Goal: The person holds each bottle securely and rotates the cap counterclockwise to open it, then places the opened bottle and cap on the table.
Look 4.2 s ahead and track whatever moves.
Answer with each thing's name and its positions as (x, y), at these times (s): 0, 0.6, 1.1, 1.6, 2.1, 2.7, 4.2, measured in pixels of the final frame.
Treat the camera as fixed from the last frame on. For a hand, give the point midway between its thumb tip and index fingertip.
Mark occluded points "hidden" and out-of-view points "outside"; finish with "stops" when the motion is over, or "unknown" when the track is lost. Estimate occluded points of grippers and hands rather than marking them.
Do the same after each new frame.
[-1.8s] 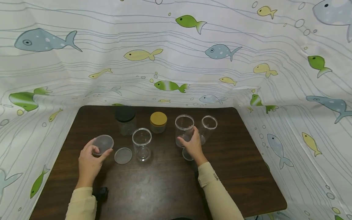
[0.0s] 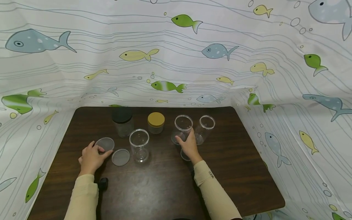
large clear plastic jar: (124, 125) (124, 125) (124, 125) (124, 124) (118, 124) (121, 124) (122, 117)
black screw lid with white liner: (122, 114) (122, 114) (122, 114) (122, 114) (119, 111) (122, 111) (130, 104)
left hand: (103, 153) (99, 136) (114, 127) (117, 123) (112, 122) (115, 121) (119, 114)
right hand: (180, 131) (180, 132) (180, 132) (180, 132) (180, 133) (182, 138) (159, 125)

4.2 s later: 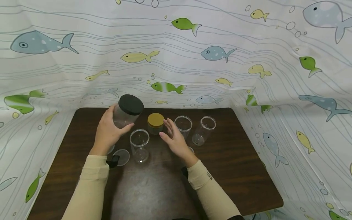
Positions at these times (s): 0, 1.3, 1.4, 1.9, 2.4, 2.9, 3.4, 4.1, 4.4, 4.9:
large clear plastic jar: (123, 117) (128, 124) (129, 125) (133, 130) (135, 138) (138, 147) (142, 156) (141, 154) (142, 159) (148, 148)
black screw lid with white liner: (131, 105) (140, 114) (142, 115) (147, 119) (146, 124) (148, 130) (149, 134) (152, 135) (152, 137) (161, 129)
left hand: (120, 114) (126, 121) (127, 122) (131, 129) (135, 138) (139, 144) (142, 148) (143, 148) (142, 154) (138, 144)
right hand: (160, 125) (141, 116) (141, 116) (143, 118) (142, 124) (146, 133) (149, 136) (152, 131) (152, 133) (162, 127)

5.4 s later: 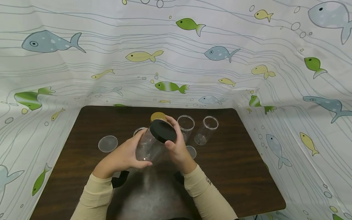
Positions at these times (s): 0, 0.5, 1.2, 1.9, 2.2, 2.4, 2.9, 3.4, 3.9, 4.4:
large clear plastic jar: (150, 147) (148, 147) (150, 145) (148, 147) (148, 149) (147, 146) (149, 144) (149, 149) (146, 153) (144, 147)
black screw lid with white liner: (163, 131) (161, 131) (164, 131) (161, 132) (161, 133) (160, 130) (162, 129) (162, 133) (159, 133) (156, 129)

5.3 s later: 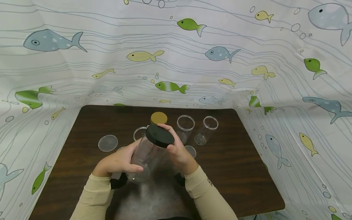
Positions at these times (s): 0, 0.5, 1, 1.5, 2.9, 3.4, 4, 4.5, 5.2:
large clear plastic jar: (147, 156) (144, 152) (146, 148) (148, 149) (150, 154) (149, 154) (147, 158) (145, 154) (148, 153)

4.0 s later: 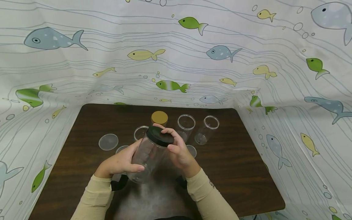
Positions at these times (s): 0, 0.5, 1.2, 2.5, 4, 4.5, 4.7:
black screw lid with white liner: (160, 136) (158, 133) (162, 135) (163, 133) (183, 130) (180, 131) (178, 133)
right hand: (162, 139) (163, 132) (160, 134) (165, 135) (183, 125) (177, 127) (175, 129)

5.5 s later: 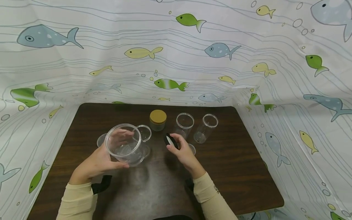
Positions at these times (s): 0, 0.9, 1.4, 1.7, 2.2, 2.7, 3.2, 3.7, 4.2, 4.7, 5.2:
large clear plastic jar: (127, 145) (108, 137) (104, 131) (105, 130) (112, 128) (118, 126) (123, 126) (127, 125) stops
black screw lid with white liner: (172, 142) (164, 157) (164, 161) (163, 163) (164, 162) stops
left hand: (124, 150) (104, 141) (100, 134) (102, 132) (106, 130) (113, 128) (118, 127) (120, 128) (113, 126) (119, 109) (144, 110)
right hand: (166, 141) (158, 156) (158, 160) (157, 163) (158, 163) (159, 163) (161, 163) stops

